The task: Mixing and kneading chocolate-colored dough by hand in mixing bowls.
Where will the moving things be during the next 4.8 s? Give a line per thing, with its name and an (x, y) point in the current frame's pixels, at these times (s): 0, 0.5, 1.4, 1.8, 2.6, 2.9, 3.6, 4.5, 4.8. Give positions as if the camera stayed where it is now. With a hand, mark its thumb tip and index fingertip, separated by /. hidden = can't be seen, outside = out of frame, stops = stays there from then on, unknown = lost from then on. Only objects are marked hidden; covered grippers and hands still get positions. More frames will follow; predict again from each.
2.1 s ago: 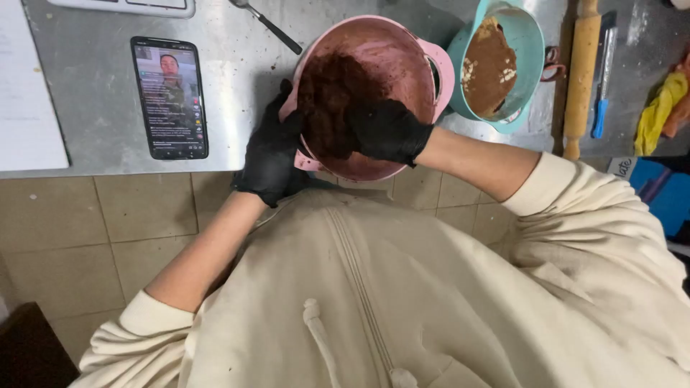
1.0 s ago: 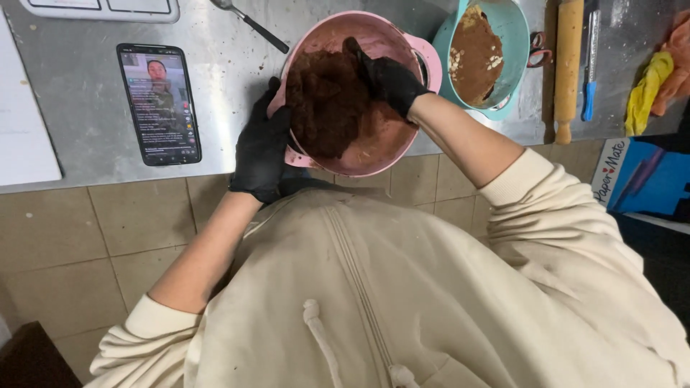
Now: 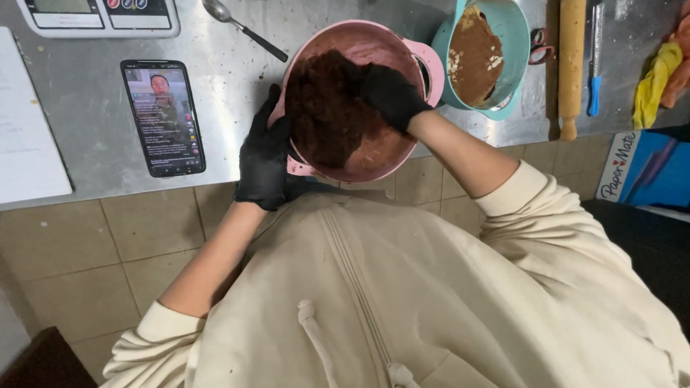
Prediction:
pink mixing bowl: (355, 101) (357, 105) (365, 117) (365, 119) (340, 102) (340, 103) (323, 98) (331, 98) (331, 104)
dark chocolate dough: (327, 108) (325, 120) (335, 124) (334, 125) (340, 119) (346, 119) (315, 130) (308, 106) (314, 102)
left hand: (289, 125)/(276, 92) (298, 128)/(288, 95) (304, 124)/(298, 97) (296, 108)/(294, 82) (280, 105)/(266, 73) (280, 101)/(265, 68) (260, 102)/(243, 69) (269, 105)/(254, 75) (272, 106)/(258, 76)
right hand: (352, 92)/(346, 69) (319, 55)/(308, 81) (341, 83)/(328, 63) (343, 80)/(332, 58) (336, 72)/(322, 50) (311, 85)/(298, 85) (336, 141)/(301, 108) (332, 143)/(320, 87) (334, 114)/(342, 90)

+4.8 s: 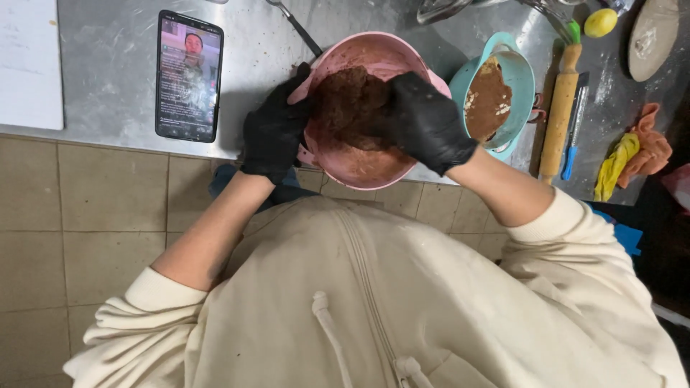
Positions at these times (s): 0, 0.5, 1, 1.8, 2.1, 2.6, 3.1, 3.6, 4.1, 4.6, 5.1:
pink mixing bowl: (369, 110) (379, 113) (382, 115) (377, 101) (377, 108) (381, 111) (386, 109) stops
dark chocolate dough: (351, 106) (356, 91) (360, 95) (352, 85) (359, 101) (353, 98) (360, 106) (362, 106) (349, 111) (360, 119) (347, 116)
left hand: (311, 101)/(304, 70) (318, 108)/(317, 85) (323, 109)/(326, 90) (321, 106)/(309, 70) (325, 110)/(316, 77) (323, 107)/(312, 73) (328, 106)/(321, 76) (326, 111)/(319, 78) (326, 105)/(319, 75) stops
right hand: (369, 120)/(379, 99) (335, 109)/(330, 96) (350, 127)/(358, 118) (350, 124)/(355, 122) (381, 140)/(386, 126) (359, 131)/(363, 133) (361, 84)/(372, 73) (392, 97)/(390, 84) (341, 110)/(347, 82) (392, 96)/(381, 80) (343, 122)/(344, 83)

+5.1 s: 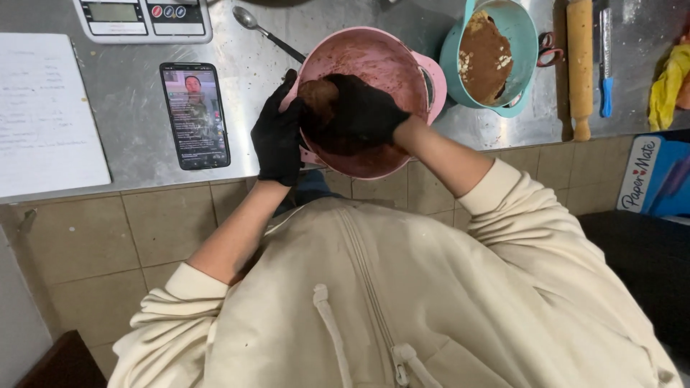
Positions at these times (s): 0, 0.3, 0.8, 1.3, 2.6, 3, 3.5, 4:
pink mixing bowl: (362, 102) (367, 104) (358, 101) (361, 109) (345, 112) (348, 100) (347, 103) (104, 138)
dark chocolate dough: (332, 113) (344, 106) (335, 114) (333, 119) (322, 120) (326, 108) (322, 109) (119, 136)
left hand: (299, 104)/(290, 76) (296, 108)/(287, 88) (296, 108)/(285, 82) (298, 109)/(288, 84) (288, 108)/(280, 86) (292, 106)/(284, 80) (289, 104)/(279, 78) (391, 137)/(397, 100)
right hand: (328, 120)/(322, 82) (352, 114)/(351, 74) (351, 131)/(337, 103) (310, 131)/(315, 75) (341, 135)/(334, 125) (341, 129)/(357, 121) (332, 140)/(341, 130) (450, 80)/(418, 50)

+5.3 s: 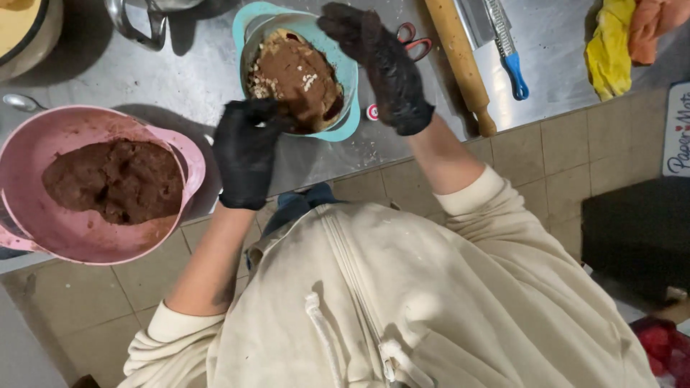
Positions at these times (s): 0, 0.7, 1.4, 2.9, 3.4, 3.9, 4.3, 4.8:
teal mixing bowl: (298, 73) (269, 109) (251, 125) (261, 115) stops
cocoa-covered dough with white chips: (295, 80) (295, 80) (288, 112) (297, 103) (300, 98) stops
left hand: (275, 124)/(268, 111) (237, 119)/(210, 86) (228, 117)/(199, 84) (225, 102)/(213, 80) (226, 105)/(217, 85) (224, 103)/(216, 87) (226, 104)/(218, 87) (230, 107)/(217, 86)
right hand: (367, 64)/(329, 25) (293, 141)/(248, 85) (290, 151)/(237, 91) (284, 143)/(263, 115) (282, 108)/(263, 66) (278, 138)/(255, 89) (283, 152)/(262, 122) (274, 132)/(244, 99)

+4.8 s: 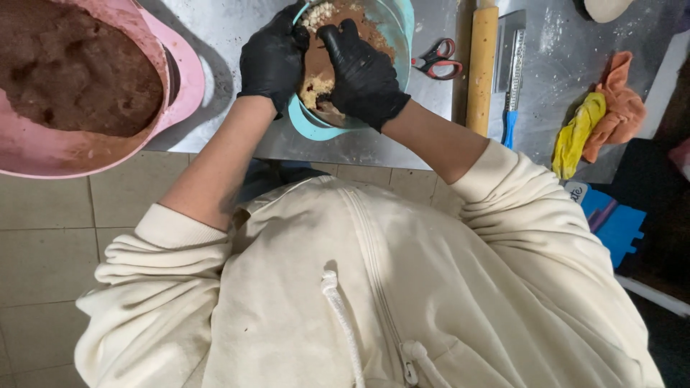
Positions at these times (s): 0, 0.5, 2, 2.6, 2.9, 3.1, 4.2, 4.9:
left hand: (305, 34)/(301, 5) (301, 27)/outside (300, 28)/(301, 4) (297, 27)/(297, 5) (301, 30)/(296, 4) (302, 23)/outside (303, 21)/outside (305, 24)/(300, 2)
right hand: (328, 83)/(325, 34) (347, 74)/(337, 17) (341, 75)/(343, 37) (331, 85)/(311, 52) (337, 72)/(313, 50) (350, 71)/(329, 61) (340, 67)/(310, 47) (355, 95)/(335, 52)

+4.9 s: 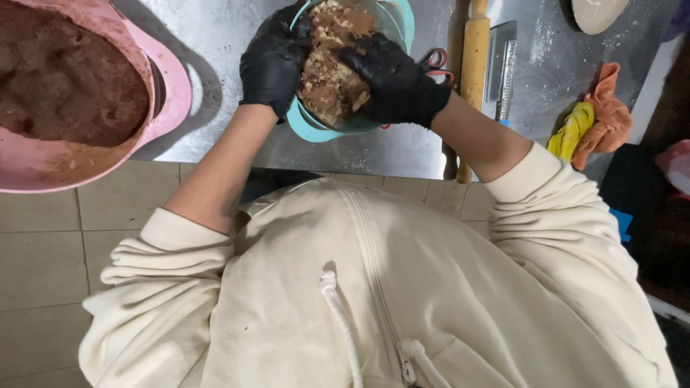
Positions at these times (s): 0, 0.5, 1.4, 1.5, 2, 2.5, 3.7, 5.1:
cocoa-covered dough with white chips: (334, 65) (334, 62) (332, 66) (336, 70) (329, 64) (359, 59) (334, 66) (331, 65)
left hand: (306, 30)/(301, 9) (304, 31)/(304, 10) (307, 32)/(302, 6) (306, 32)/(300, 6) (299, 30)/(298, 7) (304, 18)/outside (320, 37)/outside (309, 35)/(311, 5)
right hand: (355, 99)/(335, 58) (328, 81)/(306, 53) (336, 73)/(319, 23) (337, 59)/(320, 22) (347, 94)/(335, 37) (317, 68)/(319, 20) (345, 61)/(322, 28) (340, 56)/(323, 28)

